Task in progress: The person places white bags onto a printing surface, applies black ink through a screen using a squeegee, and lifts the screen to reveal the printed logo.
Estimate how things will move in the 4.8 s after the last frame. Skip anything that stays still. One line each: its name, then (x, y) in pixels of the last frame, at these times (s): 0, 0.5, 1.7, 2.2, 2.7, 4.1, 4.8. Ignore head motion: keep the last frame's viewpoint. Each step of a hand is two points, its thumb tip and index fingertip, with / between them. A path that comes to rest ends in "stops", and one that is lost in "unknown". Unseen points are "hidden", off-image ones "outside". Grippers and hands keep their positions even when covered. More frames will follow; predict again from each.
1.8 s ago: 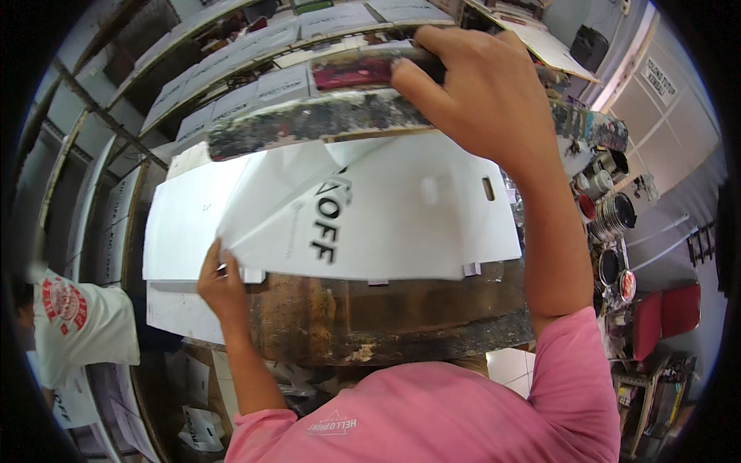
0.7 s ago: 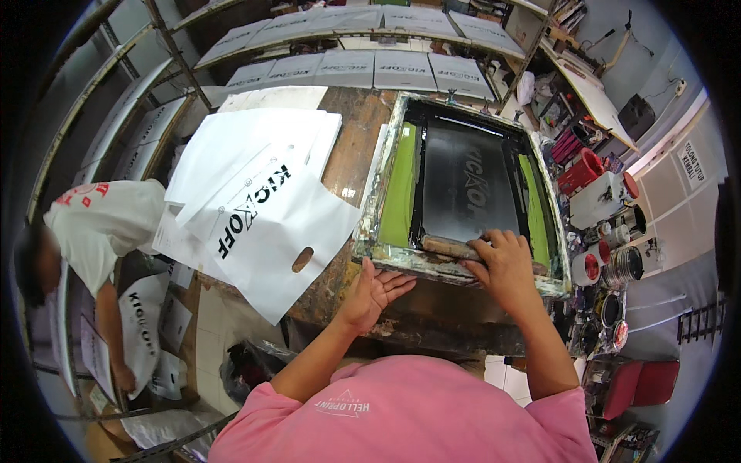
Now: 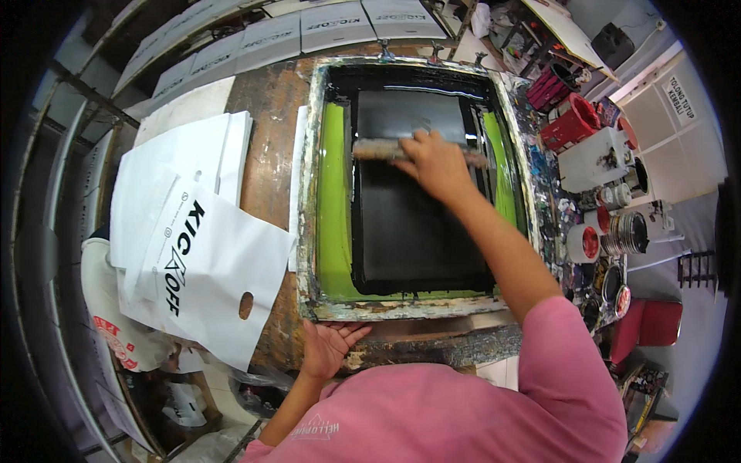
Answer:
paint-stained screen printing frame: (415, 191) (422, 185) (531, 92) (477, 60) (460, 125) (422, 185) (432, 195)
wooden squeegee: (421, 154) (427, 187) (585, 44) (558, 18) (546, 85) (419, 134) (445, 280)
white plastic bag: hidden hidden (423, 199) (378, 197) (200, 232) (186, 256) (186, 256)
left hand: (300, 316)/(344, 297) (298, 311)/(343, 290) (382, 270)/(334, 234) (256, 247)/(238, 221) (123, 253)/(107, 237) (305, 304)/(337, 295) (303, 299)/(337, 286)
right hand: (397, 164)/(407, 148) (402, 193)/(419, 181) outside/(559, 6) (531, 2)/(557, 12) (532, 80)/(554, 58) (391, 144)/(408, 132) (418, 292)/(434, 273)

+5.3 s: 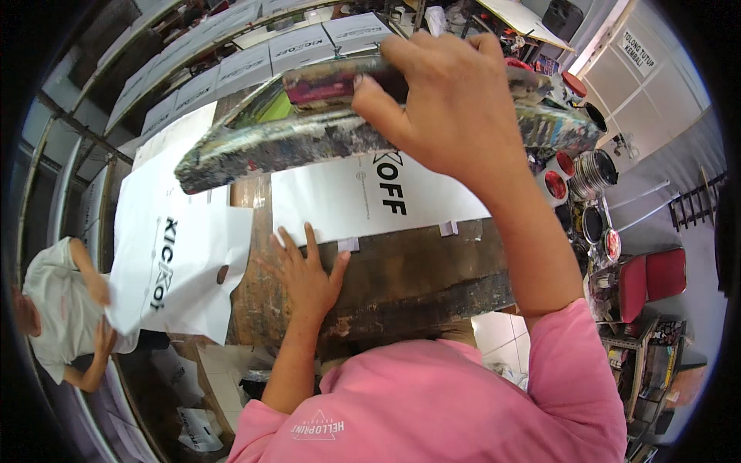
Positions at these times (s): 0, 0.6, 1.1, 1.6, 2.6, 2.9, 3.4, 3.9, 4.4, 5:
paint-stained screen printing frame: (359, 116) (332, 35) (339, 75) (354, 105) (380, 167) (379, 162) (382, 145) (361, 53) (330, 2) (326, 71)
wooden squeegee: (411, 81) outside (386, 30) (406, 71) (368, 111) (371, 110) (415, 211) (402, 14) outside (369, 24)
white plastic bag: (376, 194) (371, 149) (243, 239) (189, 223) stops
white plastic bag: hidden (379, 182) (379, 182) (379, 182) hidden hidden hidden (380, 172) (379, 147) (212, 246)
left hand: (344, 255)/(304, 226) (291, 198)/(275, 188) (142, 266)/(135, 257) (173, 218)/(163, 190) (272, 293)/(302, 287) (271, 284)/(304, 273) (233, 297)/(277, 263) (354, 253)/(311, 222) (297, 188)/(281, 167) (132, 281)/(115, 259)
right hand: (366, 89)/(404, 76) outside (367, 28)/(399, 16) (375, 80)/(398, 32) (346, 124)/(355, 111) (345, 121)/(358, 112) (384, 229)/(399, 199) (341, 19)/(391, 13) outside (345, 21)/(396, 17)

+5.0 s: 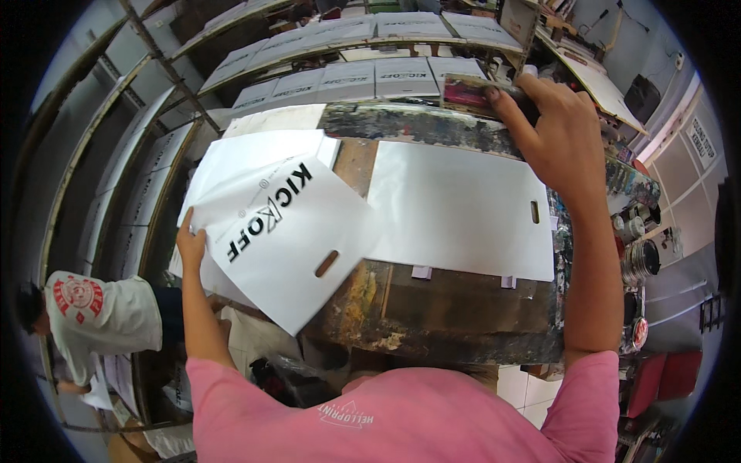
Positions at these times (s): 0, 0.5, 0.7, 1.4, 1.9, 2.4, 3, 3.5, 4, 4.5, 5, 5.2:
paint-stained screen printing frame: (469, 127) (473, 200) (468, 210) (467, 219) (472, 212) (496, 203) (482, 132) (494, 98) (488, 104) (478, 192) (468, 207) (466, 211)
wooden squeegee: (509, 102) (484, 246) (478, 204) (466, 196) (469, 266) (508, 198) (504, 102) (511, 66) (518, 77) (492, 228) (466, 279) (466, 220)
white plastic bag: (284, 231) (262, 232) (262, 232) (262, 232) (262, 232) (262, 232) (262, 232) hidden hidden hidden hidden hidden
white plastic bag: (461, 211) (461, 211) (461, 211) (461, 211) (461, 211) (461, 211) (463, 210) (464, 191) (313, 190) (271, 194) stops
left hand: (196, 233)/(187, 208) (351, 275)/(392, 260) (358, 284)/(392, 286) (356, 288)/(387, 290) (360, 277)/(394, 279) (364, 243)/(398, 219) (429, 265)/(394, 232) (373, 208)/(363, 178) (229, 204)/(219, 173) (334, 252)/(383, 232) (350, 285)/(389, 286) (348, 291)/(386, 294)
right hand: (497, 95)/(528, 100) (487, 252)/(486, 227) (474, 212)/(468, 196) (446, 203)/(455, 190) (446, 271)/(463, 260) (474, 193)/(498, 183) (485, 93)/(508, 89) (483, 47)/(509, 66) (483, 64)/(509, 74) (466, 233)/(487, 185) (449, 290)/(454, 269) (450, 230)/(455, 212)

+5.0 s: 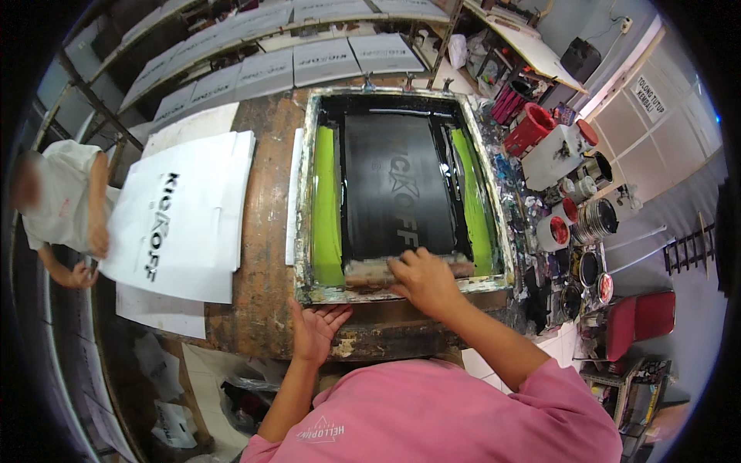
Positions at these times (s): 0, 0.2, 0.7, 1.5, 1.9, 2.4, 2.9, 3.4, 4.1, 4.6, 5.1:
paint-stained screen printing frame: (399, 191) (398, 195) (396, 194) (426, 169) (416, 121) (409, 88) (427, 117) (417, 145) (394, 192) stops
wooden squeegee: (409, 270) (400, 205) (389, 135) (458, 159) (458, 81) (455, 49) (473, 88) (464, 142) (391, 115) (398, 176) (415, 261)
white plastic bag: (423, 240) (423, 240) (423, 240) (423, 240) (407, 208) (393, 174) (216, 217) (79, 218) stops
left hand: (287, 298)/(330, 289) (286, 305)/(328, 298) (293, 301)/(327, 290) (342, 270)/(310, 230) (361, 268)/(321, 239) (281, 223)/(270, 193) (133, 253)/(122, 229) (241, 260)/(245, 207) (290, 302)/(323, 294) (290, 300)/(322, 291) (293, 290)/(330, 283)
right hand: (393, 284)/(394, 261) (383, 218)/(386, 199) (369, 144)/(381, 137) (408, 167)/(440, 147) (419, 77)/(457, 75) (416, 43)/(460, 51) (422, 80)/(461, 87) (417, 145)/(449, 107) (384, 119)/(376, 110) (379, 187)/(389, 174) (394, 274)/(407, 255)

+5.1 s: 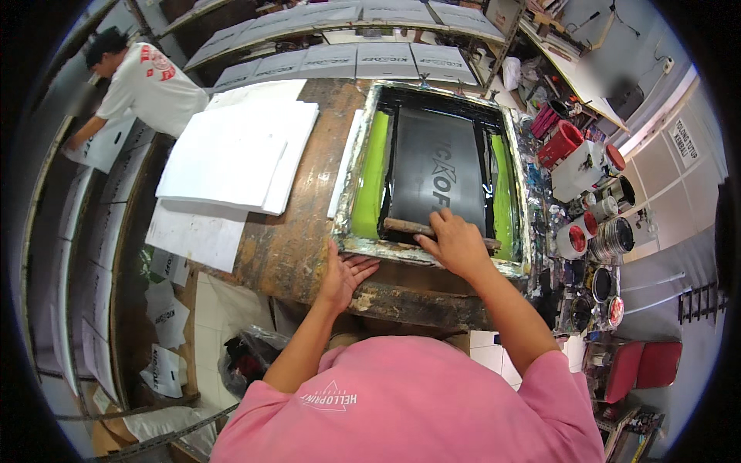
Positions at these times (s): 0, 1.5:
paint-stained screen printing frame: (438, 174) (436, 51)
wooden squeegee: (442, 235) (474, 30)
left hand: (329, 240)/(361, 246) (283, 174)/(276, 159)
right hand: (422, 243)/(436, 228) (472, 27)/(490, 29)

